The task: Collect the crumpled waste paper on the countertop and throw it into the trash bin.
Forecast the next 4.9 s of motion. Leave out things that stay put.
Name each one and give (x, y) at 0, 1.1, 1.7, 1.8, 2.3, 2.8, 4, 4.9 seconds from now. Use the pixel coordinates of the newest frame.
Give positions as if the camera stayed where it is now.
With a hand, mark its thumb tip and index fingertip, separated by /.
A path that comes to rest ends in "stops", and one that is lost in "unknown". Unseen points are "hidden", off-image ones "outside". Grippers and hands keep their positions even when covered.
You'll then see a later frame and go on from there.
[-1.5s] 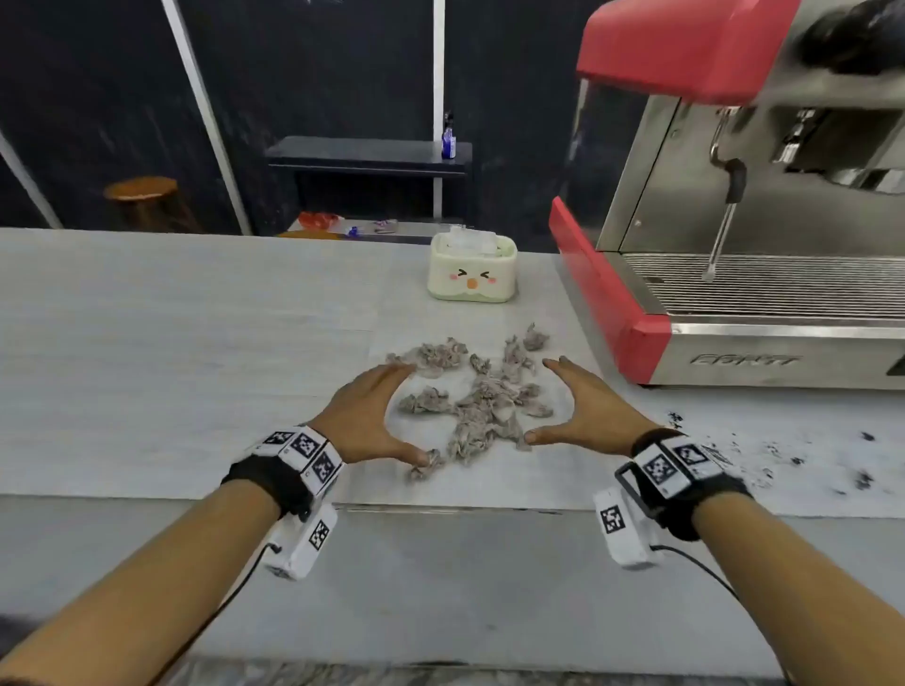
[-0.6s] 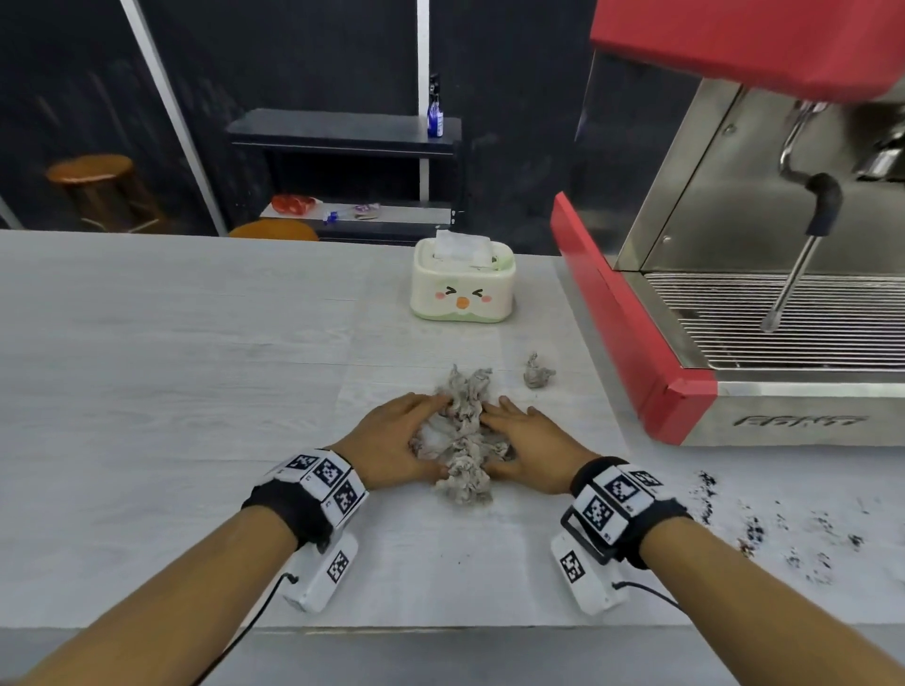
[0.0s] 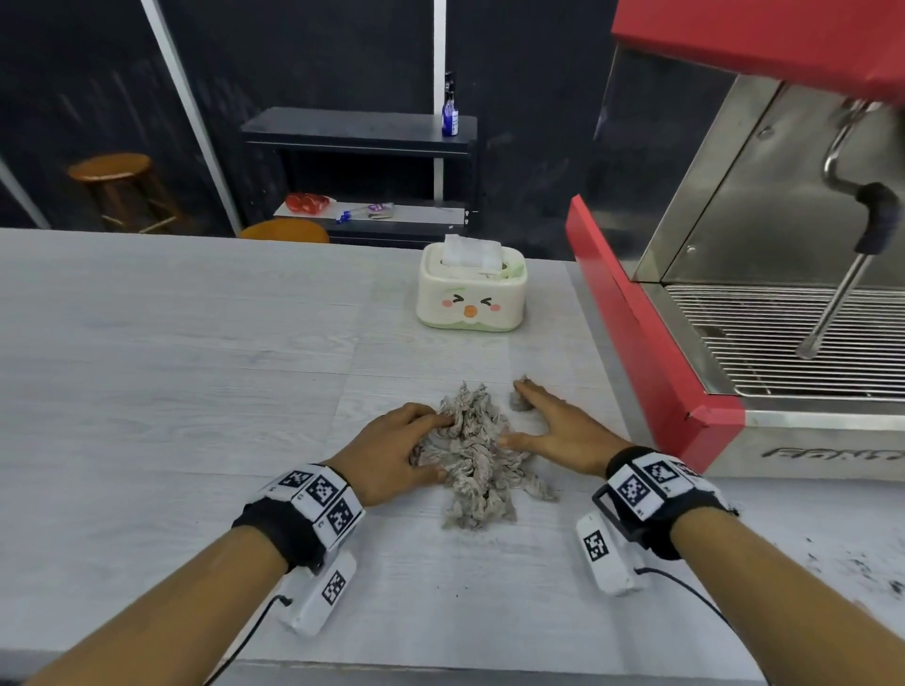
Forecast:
crumpled grey waste paper: (477, 455) (486, 468) (468, 463) (467, 463) (467, 466) (470, 439) (558, 499) outside
left hand: (452, 469)/(456, 411) (469, 493)/(473, 416) (469, 505)/(469, 411) (466, 497)/(470, 417) (457, 475)/(472, 427) (463, 452)/(473, 428) (558, 473)/(575, 470) outside
right hand: (494, 441)/(516, 379) (505, 542)/(507, 421) (461, 519)/(474, 412) (457, 522)/(470, 417) (457, 506)/(463, 438) (462, 453)/(460, 455) (553, 486)/(539, 471) outside

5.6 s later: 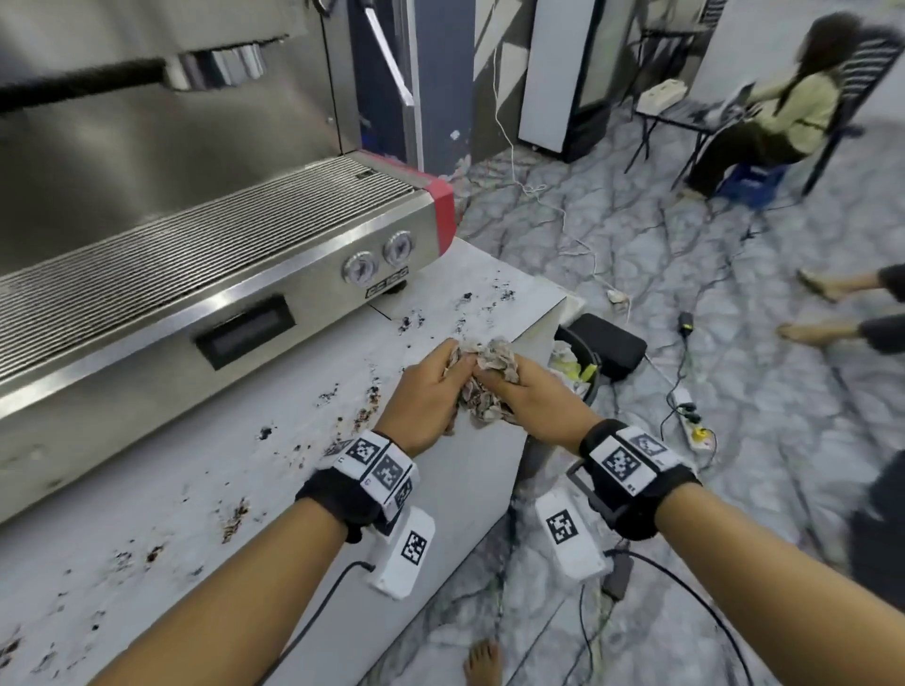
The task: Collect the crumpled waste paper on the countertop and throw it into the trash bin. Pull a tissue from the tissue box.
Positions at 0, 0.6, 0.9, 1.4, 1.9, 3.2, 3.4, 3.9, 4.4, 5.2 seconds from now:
crumpled grey waste paper: (485, 380) (578, 300) (597, 270) (573, 253) (531, 301) (516, 388) (517, 394) (517, 394) hidden hidden
left hand: (472, 353)/(466, 375) (590, 254)/(600, 262) (611, 229)/(619, 235) (595, 207)/(607, 202) (550, 260)/(548, 266) (535, 353)/(530, 357) (549, 358)/(553, 362) (529, 431)/(530, 443) (421, 594)/(429, 606) outside
right hand: (468, 365)/(462, 366) (585, 272)/(571, 269) (610, 242)/(602, 246) (593, 217)/(576, 226) (551, 268)/(545, 280) (547, 359)/(552, 365) (557, 357)/(559, 364) (542, 415)/(542, 425) (429, 608)/(423, 608) outside

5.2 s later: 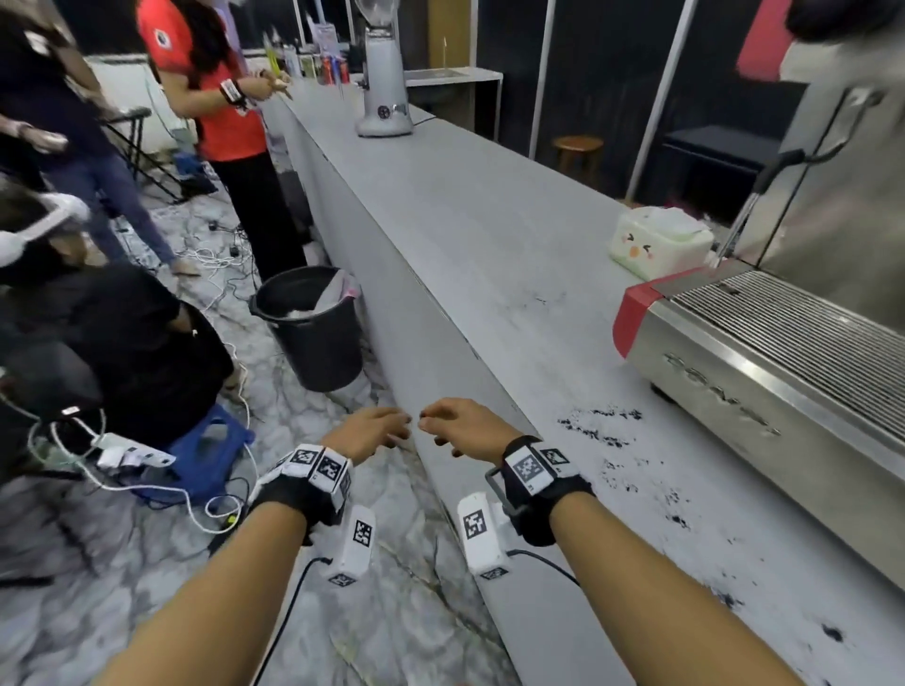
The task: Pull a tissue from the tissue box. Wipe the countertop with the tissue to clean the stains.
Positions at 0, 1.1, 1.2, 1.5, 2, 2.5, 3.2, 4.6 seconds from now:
white tissue: (670, 222) (670, 222) (670, 222) (670, 222) (678, 223) (676, 208) (615, 186) (458, 282)
left hand: (404, 419)/(411, 423) (584, 196)/(589, 205) (605, 186)/(612, 193) (654, 181)/(663, 185) (671, 212)/(674, 210) (674, 196)/(675, 199) (617, 173)/(616, 176) (460, 265)/(462, 263)
right hand: (417, 421)/(418, 418) (631, 174)/(632, 181) (653, 175)/(651, 182) (686, 190)/(689, 196) (689, 223)/(716, 232) (692, 213)/(695, 215) (637, 185)/(639, 183) (471, 286)/(488, 282)

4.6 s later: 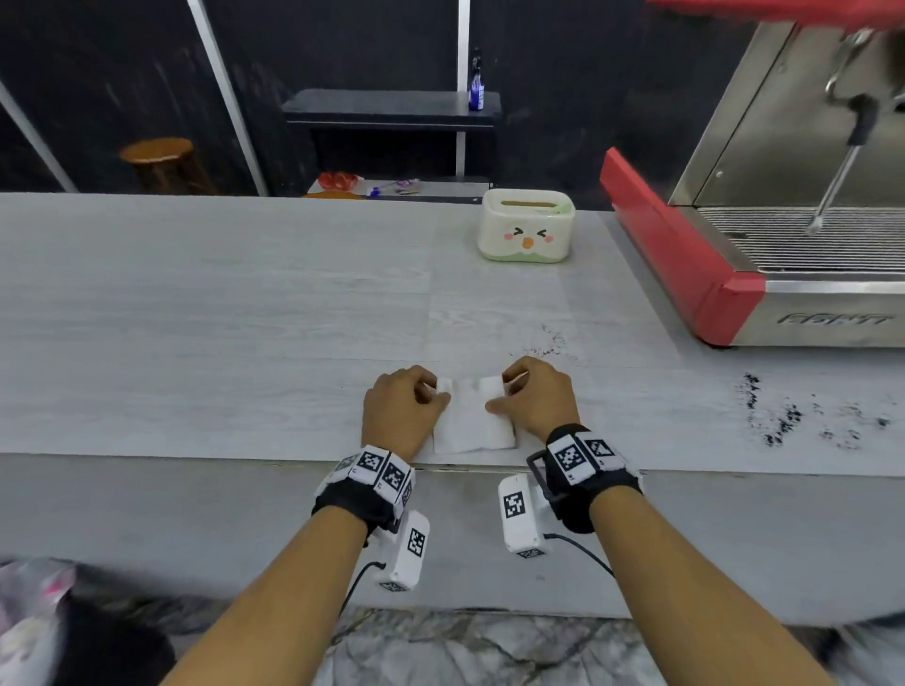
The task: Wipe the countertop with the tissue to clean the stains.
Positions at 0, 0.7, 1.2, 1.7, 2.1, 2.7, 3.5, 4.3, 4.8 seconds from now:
white tissue: (472, 414) (474, 413) (575, 411) (502, 373) (528, 372) (614, 362) (490, 327) (596, 341) (518, 307)
left hand: (445, 393)/(438, 387) (412, 398)/(413, 373) (412, 398)/(413, 374) (440, 378)/(438, 358) (443, 383)/(438, 352) (444, 375)/(440, 354) (449, 347)/(438, 312) (451, 349)/(440, 314) (463, 336)/(453, 302)
right hand: (487, 403)/(502, 381) (437, 427)/(445, 384) (539, 413)/(556, 377) (465, 381)/(476, 347) (490, 385)/(497, 349) (577, 369)/(591, 339) (459, 349)/(469, 316) (561, 353)/(583, 328) (487, 327)/(500, 298)

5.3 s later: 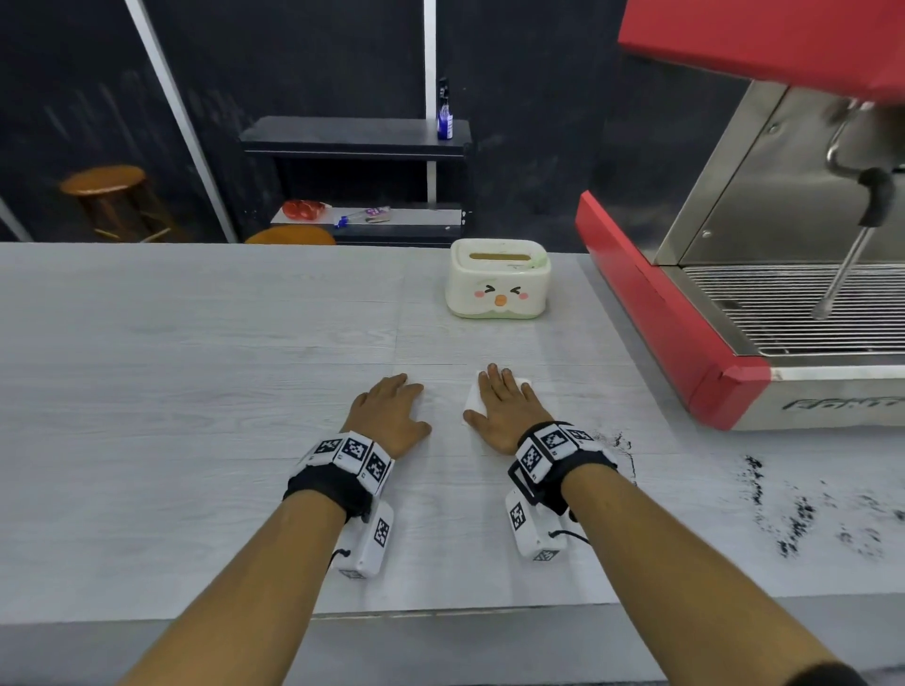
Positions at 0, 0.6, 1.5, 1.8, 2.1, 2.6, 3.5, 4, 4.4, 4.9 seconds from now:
white tissue: (499, 397) (624, 433) (538, 471) (584, 470) (653, 474) (594, 531) (706, 502) (652, 488) (658, 476) (752, 477)
left hand: (429, 423)/(416, 377) (464, 439)/(444, 389) (488, 479)/(468, 426) (491, 483)/(473, 431) (493, 484)/(474, 434) (520, 511)/(499, 459) (531, 507)/(510, 460) (571, 496)/(551, 452) (571, 498)/(553, 455) (580, 506)/(553, 460)
right hand: (467, 411)/(484, 372) (592, 447)/(606, 406) (506, 499)/(504, 444) (552, 492)/(556, 439) (620, 493)/(627, 442) (572, 565)/(552, 490) (675, 518)/(671, 458) (615, 499)/(613, 450) (624, 486)/(621, 438) (719, 484)/(721, 441)

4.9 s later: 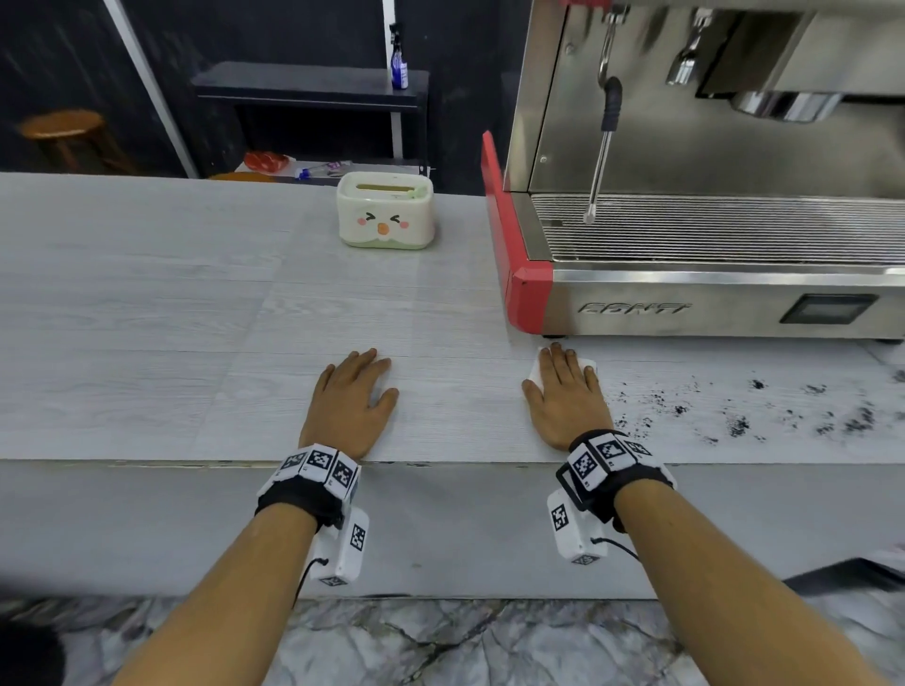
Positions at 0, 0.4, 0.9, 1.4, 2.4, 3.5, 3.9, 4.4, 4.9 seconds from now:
white tissue: (563, 378) (485, 371) (498, 360) (508, 368) (592, 404) (624, 407) (597, 381) (566, 374) (635, 376)
left hand: (392, 390)/(386, 357) (389, 387)/(384, 355) (391, 386)/(386, 355) (389, 386)/(384, 354) (386, 389)/(386, 359) (504, 406)/(488, 373) (510, 394)/(500, 366) (509, 390)/(501, 362) (505, 388)/(501, 360)
right hand: (530, 381)/(547, 349) (457, 376)/(475, 339) (464, 361)/(485, 334) (474, 374)/(497, 338) (561, 410)/(573, 372) (596, 418)/(601, 376) (572, 391)/(583, 350) (534, 380)/(543, 344) (601, 375)/(614, 345)

